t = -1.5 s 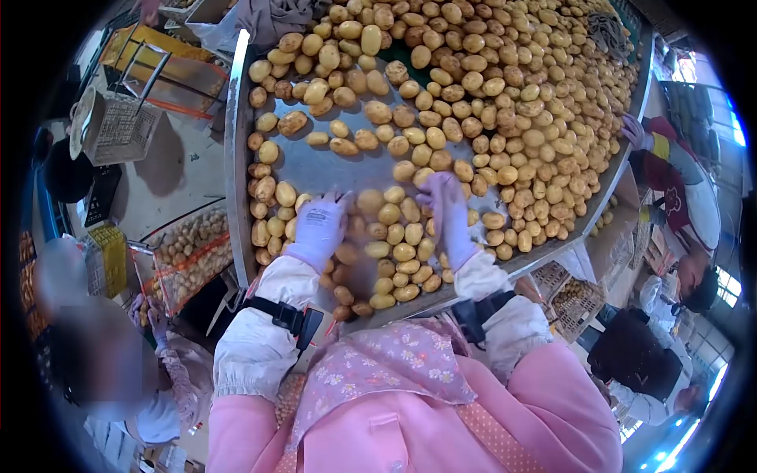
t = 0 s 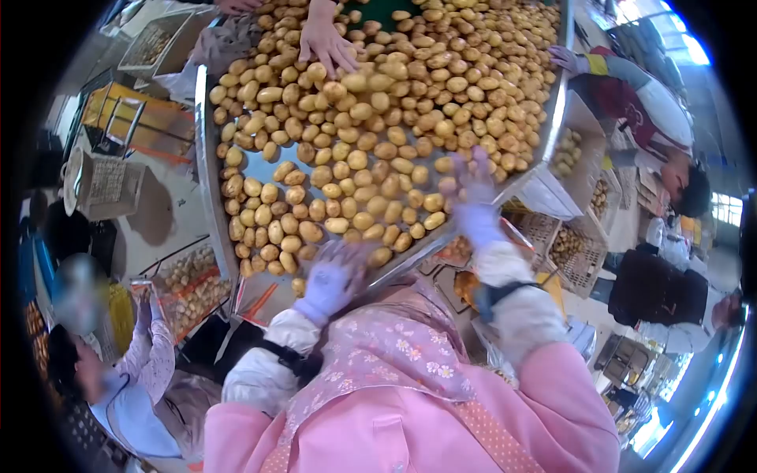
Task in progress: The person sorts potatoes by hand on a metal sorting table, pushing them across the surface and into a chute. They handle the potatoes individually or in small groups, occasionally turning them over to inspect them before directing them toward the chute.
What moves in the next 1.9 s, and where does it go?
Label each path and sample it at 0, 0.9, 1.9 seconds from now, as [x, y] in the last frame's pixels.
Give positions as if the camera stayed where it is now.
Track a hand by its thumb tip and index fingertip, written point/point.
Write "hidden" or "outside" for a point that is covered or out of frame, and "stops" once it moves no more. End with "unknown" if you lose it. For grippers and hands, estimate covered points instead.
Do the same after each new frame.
bunch of yellow potatoes: [381, 215] [322, 251] [344, 251]
small cluster of yellow potatoes: [453, 180] [382, 187] [400, 216]
left hand: [359, 275]/[365, 253] [302, 257]/[293, 237] [332, 259]/[332, 232]
right hand: [452, 177]/[467, 152] [394, 211]/[380, 187] [345, 232]/[338, 222]

